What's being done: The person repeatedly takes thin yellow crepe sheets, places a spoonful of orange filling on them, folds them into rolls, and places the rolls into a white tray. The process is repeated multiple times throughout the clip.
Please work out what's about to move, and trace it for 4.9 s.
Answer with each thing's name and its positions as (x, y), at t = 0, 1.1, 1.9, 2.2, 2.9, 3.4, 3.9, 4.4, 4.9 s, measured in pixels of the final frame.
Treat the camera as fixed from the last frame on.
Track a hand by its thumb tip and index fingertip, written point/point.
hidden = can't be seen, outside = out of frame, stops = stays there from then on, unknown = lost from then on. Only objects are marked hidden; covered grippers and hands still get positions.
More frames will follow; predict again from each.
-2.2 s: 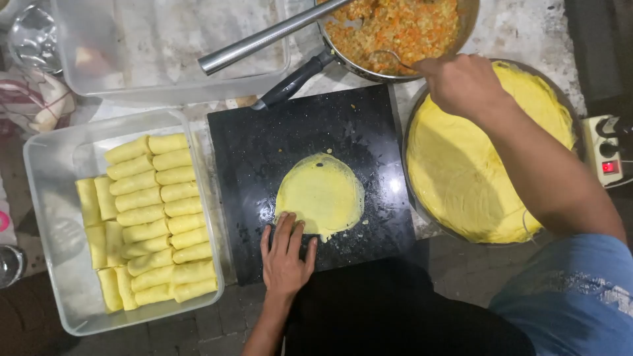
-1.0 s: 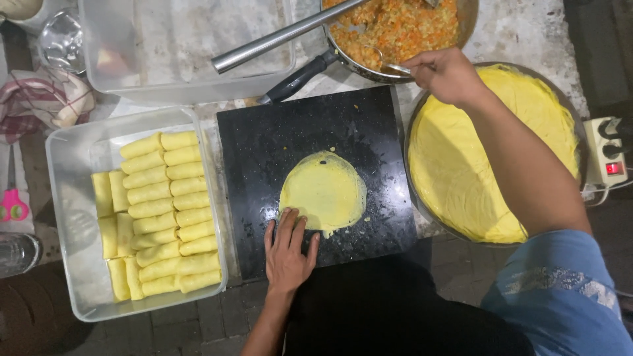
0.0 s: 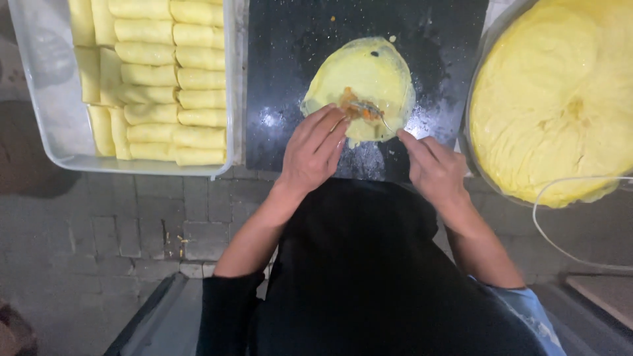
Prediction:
metal spoon: (377, 115) (525, 28) hidden hidden hidden hidden hidden hidden hidden
left hand: (345, 136)/(350, 122) (355, 132)/(360, 92) (338, 118)/(347, 102) (340, 129)/(340, 98) (360, 127)/(364, 108) (336, 134)/(340, 113) (352, 137)/(348, 130) (354, 122)/(353, 118) (336, 96)/(339, 89)
right hand: (415, 144)/(401, 132) (531, 51)/(528, 33) (404, 86)/(401, 75) (403, 109)/(400, 90) (364, 126)/(362, 110) (386, 139)/(388, 117) (357, 133)/(364, 127) (367, 124)/(371, 117) (387, 107)/(379, 104)

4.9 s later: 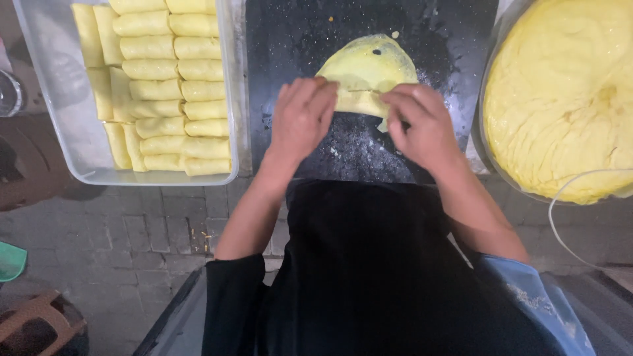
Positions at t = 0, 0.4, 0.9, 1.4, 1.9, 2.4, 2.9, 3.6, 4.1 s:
thin yellow crepe sheet: (366, 77) (363, 73) (362, 75) (361, 70) (364, 67) (369, 63) (364, 67) (369, 60) (368, 51)
left hand: (336, 95)/(338, 89) (345, 109)/(350, 98) (310, 105)/(311, 102) (348, 110)/(350, 104) (359, 112)/(364, 104) (365, 68)/(356, 28) (357, 96)/(352, 77) (361, 76)/(357, 59) (356, 43)/(351, 39)
right hand: (390, 104)/(382, 101) (368, 110)/(366, 93) (410, 113)/(411, 106) (370, 114)/(368, 104) (369, 117)/(365, 104) (373, 61)/(394, 20) (374, 99)/(384, 77) (369, 90)/(379, 65) (383, 38)/(383, 34)

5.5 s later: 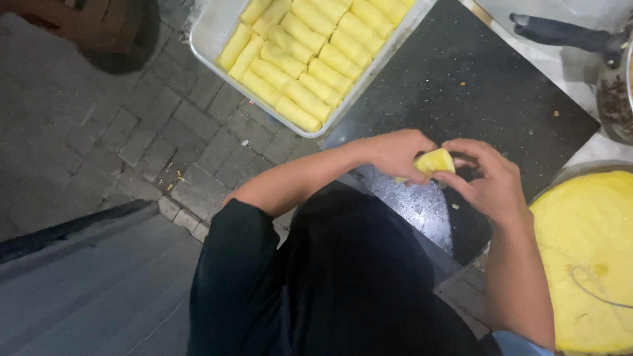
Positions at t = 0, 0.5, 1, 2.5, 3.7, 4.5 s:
thin yellow crepe sheet: (435, 162) (338, 78) (330, 88) hidden hidden hidden
left hand: (427, 184)/(433, 175) (348, 98)/(340, 58) (325, 100)/(341, 84) (427, 130)/(420, 119) (627, 190)/(615, 195) (623, 237)/outside
right hand: (435, 178)/(446, 146) (439, 181)/(444, 157) (449, 196)/(452, 181) outside (620, 209)/outside outside

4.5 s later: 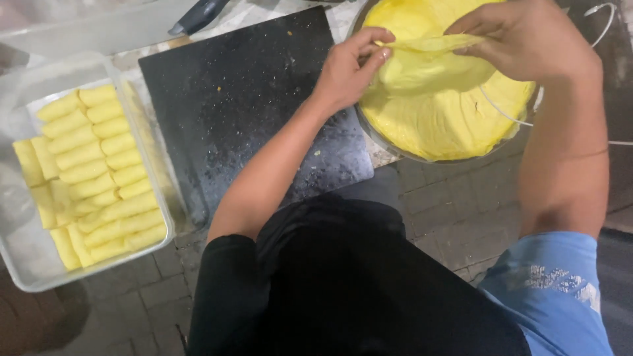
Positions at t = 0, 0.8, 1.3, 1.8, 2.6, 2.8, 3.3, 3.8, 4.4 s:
metal spoon: hidden hidden hidden outside outside outside outside (283, 137) (290, 135)
thin yellow crepe sheet: (430, 62) (265, 143) (266, 127) stops
left hand: (388, 52)/(395, 41) (230, 110)/(235, 114) (266, 141)/(256, 114) (253, 174)/(232, 154) (243, 169)/(229, 159) (243, 170)/(230, 159) (241, 173)/(227, 159) (259, 161)/(259, 151) (269, 154)/(269, 145)
right hand: (459, 48)/(454, 33) (286, 104)/(282, 107) (279, 132)/(269, 107) outside outside outside outside (301, 142)/(291, 140) (310, 144)/(301, 140)

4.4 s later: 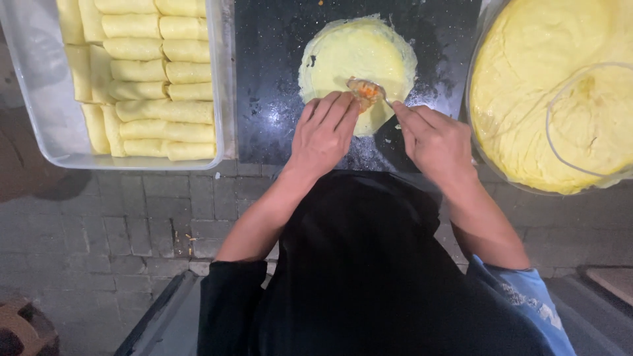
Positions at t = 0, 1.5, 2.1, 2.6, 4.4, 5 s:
spoonful of orange filling: (364, 93) (356, 107) (356, 105) (367, 105) (350, 102) (350, 102)
left hand: (356, 114)/(358, 103) (345, 121)/(344, 100) (344, 115)/(344, 99) (365, 127)/(365, 101) (336, 122)/(330, 113) (343, 117)/(339, 116)
right hand: (404, 119)/(395, 109) (476, 18)/outside (376, 114)/(374, 99) (376, 108)/(378, 98) outside (359, 127)/(364, 121)

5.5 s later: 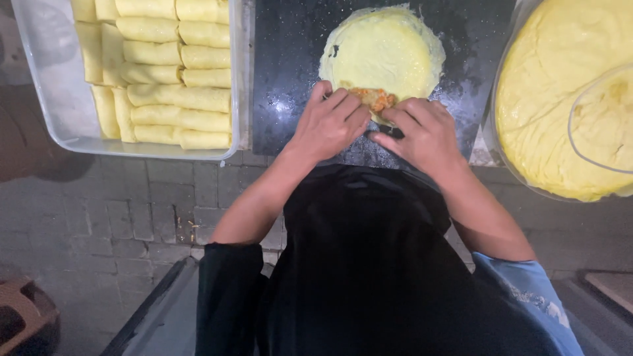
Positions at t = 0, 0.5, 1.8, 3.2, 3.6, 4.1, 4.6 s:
thin yellow crepe sheet: (382, 63) (383, 58) (384, 58) (383, 56) (388, 56) (390, 52) (393, 46)
left hand: (371, 111)/(364, 111) (366, 98)/(365, 94) (337, 91)/(334, 83) (361, 95)/(382, 98) (365, 102)/(381, 82) (369, 90)/(370, 75) (376, 80)/(374, 52)
right hand: (374, 132)/(387, 117) (389, 103)/(397, 99) (413, 108)/(417, 103) (392, 52)/(356, 14) (388, 104)/(381, 55) (381, 100)/(383, 76) (391, 91)/(422, 56)

